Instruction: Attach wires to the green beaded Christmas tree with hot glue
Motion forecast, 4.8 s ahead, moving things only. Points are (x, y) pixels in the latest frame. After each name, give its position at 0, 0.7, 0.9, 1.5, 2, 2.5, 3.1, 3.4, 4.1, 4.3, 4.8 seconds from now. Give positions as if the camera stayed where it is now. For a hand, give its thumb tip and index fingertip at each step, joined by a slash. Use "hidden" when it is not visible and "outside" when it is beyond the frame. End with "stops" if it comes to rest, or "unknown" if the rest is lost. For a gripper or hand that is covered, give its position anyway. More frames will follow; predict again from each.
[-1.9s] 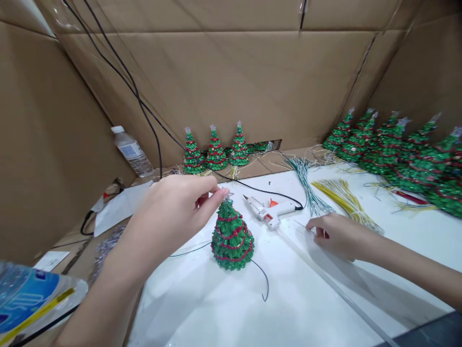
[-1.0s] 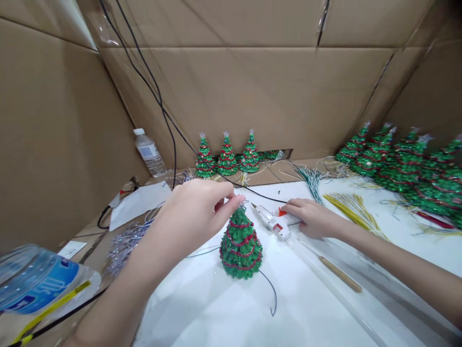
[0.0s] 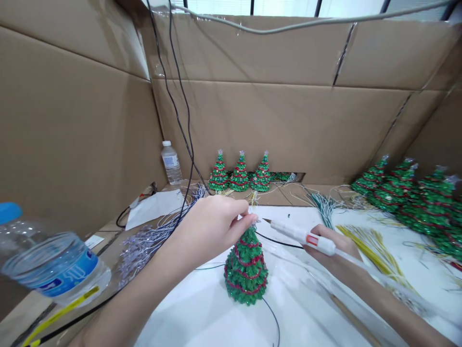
green beaded Christmas tree: (245, 268) (246, 269) (239, 266) (239, 258) (242, 263) (244, 261) (241, 258) (241, 255) (240, 255) (241, 254) (240, 252)
white hot glue gun: (307, 238) (294, 254) (292, 254) (292, 254) (288, 249) stops
left hand: (252, 218)/(235, 231) (255, 212)/(248, 232) (250, 210)/(244, 231) (249, 209)/(239, 226) (240, 212)/(250, 222) (244, 208)/(255, 206) (238, 207)/(251, 216) (239, 205)/(250, 216) (240, 205)/(248, 217) stops
right hand: (307, 242)/(313, 247) (317, 255)/(307, 247) (316, 257)/(307, 250) (316, 257)/(307, 248) (317, 262)/(297, 242) (311, 262)/(293, 237) (310, 261)/(293, 239) (312, 263)/(293, 242) (337, 239)/(330, 237) (344, 246)/(343, 249) (339, 254)/(336, 253)

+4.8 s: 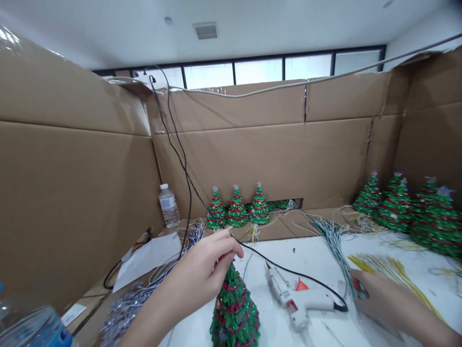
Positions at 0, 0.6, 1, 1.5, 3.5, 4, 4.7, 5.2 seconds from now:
green beaded Christmas tree: (235, 312) (233, 314) (232, 316) (232, 316) (231, 321) (236, 318) stops
left hand: (230, 250)/(240, 264) (230, 251)/(241, 265) (230, 253)/(241, 266) (230, 253)/(241, 266) (229, 255)/(240, 261) outside outside outside
right hand: (364, 299)/(361, 297) (360, 303)/(345, 292) (348, 294)/(339, 295) (344, 296)/(342, 305) unknown

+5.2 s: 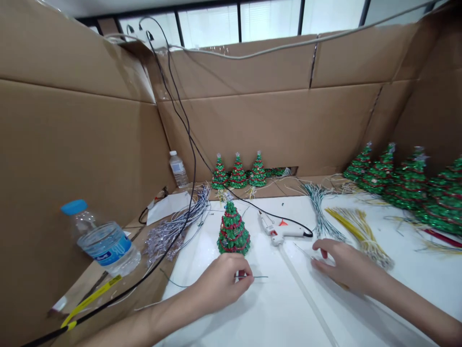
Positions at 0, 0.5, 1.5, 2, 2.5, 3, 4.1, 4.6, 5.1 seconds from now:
wooden-handled tool: (312, 256) (316, 262) (235, 232) (237, 232) (237, 230) (241, 241) (246, 249) (248, 251) (249, 254)
green and white wire: (237, 277) (195, 289) stops
left hand: (248, 277)/(251, 285) (246, 281)/(252, 285) (245, 282)/(242, 293) (245, 286)/(243, 293) (247, 291)/(244, 296) (246, 292)/(244, 295) (247, 289)/(244, 294) stops
right hand: (316, 258)/(314, 252) (328, 258)/(328, 259) (260, 246)/(253, 247) (262, 247)/(254, 245) (271, 246)/(267, 249) (266, 252)/(259, 253) (266, 257)/(259, 258) (263, 259)/(256, 261) (262, 261)/(255, 263)

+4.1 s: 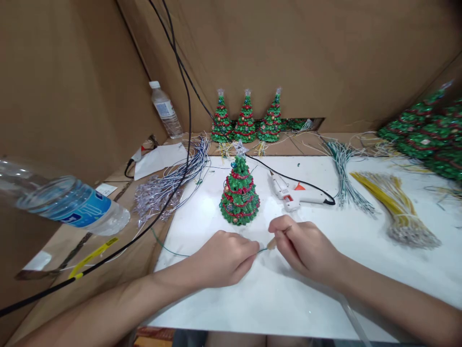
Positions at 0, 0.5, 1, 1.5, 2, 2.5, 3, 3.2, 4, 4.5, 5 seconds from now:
wooden-handled tool: (274, 242) (273, 242) (272, 243) (277, 240) (279, 235) (307, 219) hidden hidden hidden (376, 251) (376, 251)
green and white wire: (188, 255) (187, 256) (188, 256) (187, 256) (188, 256) (181, 258) (179, 259) (177, 259) (315, 212) (391, 64) outside
left hand: (252, 257)/(248, 262) (252, 257)/(249, 261) (252, 257)/(249, 261) (253, 256)/(249, 262) (252, 257)/(248, 263) (251, 252)/(246, 263) (253, 252)/(245, 262) (251, 252)/(246, 261) (325, 221)/(302, 234) (260, 158)/(257, 170) (269, 161)/(265, 169)
right hand: (284, 234)/(275, 235) (280, 235)/(271, 237) (280, 239)/(269, 239) (284, 233)/(275, 234) (284, 230)/(279, 235) (318, 211)/(308, 216) (351, 225)/(347, 224) (351, 229)/(348, 230) (317, 207)/(322, 230) unknown

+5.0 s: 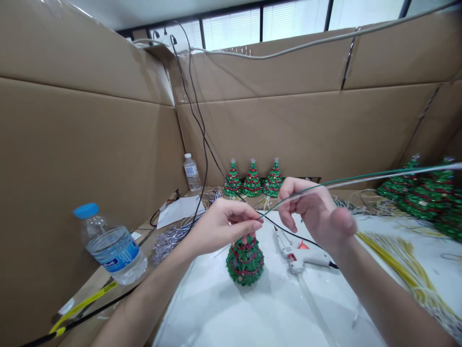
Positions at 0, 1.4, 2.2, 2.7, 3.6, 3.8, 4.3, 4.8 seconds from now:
green and white wire: (354, 180) (338, 232) (344, 247) (342, 260) (331, 279) (331, 279) (288, 292) (299, 289)
left hand: (263, 226)/(261, 231) (258, 224)/(259, 225) (256, 218)/(262, 217) (247, 206)/(255, 205) (248, 210)/(255, 208) (247, 212)/(256, 212) stops
right hand: (331, 221)/(287, 210) (265, 217)/(277, 227) (262, 223)/(267, 231) (258, 232)/(263, 238) (254, 232)/(258, 238) (252, 230)/(258, 237) (250, 235)/(263, 239) (256, 235)/(265, 240)

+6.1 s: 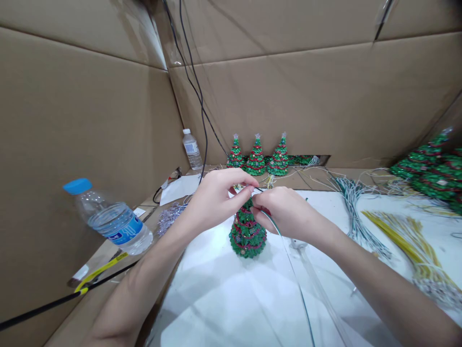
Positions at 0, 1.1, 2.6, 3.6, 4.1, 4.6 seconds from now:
green and white wire: (297, 276) (296, 274) (283, 273) (288, 276) (275, 275) (294, 274)
right hand: (257, 211)/(261, 217) (259, 210)/(258, 212) (259, 211)/(254, 210) (257, 207)/(257, 214) (259, 211)/(251, 215) (258, 207)/(258, 215)

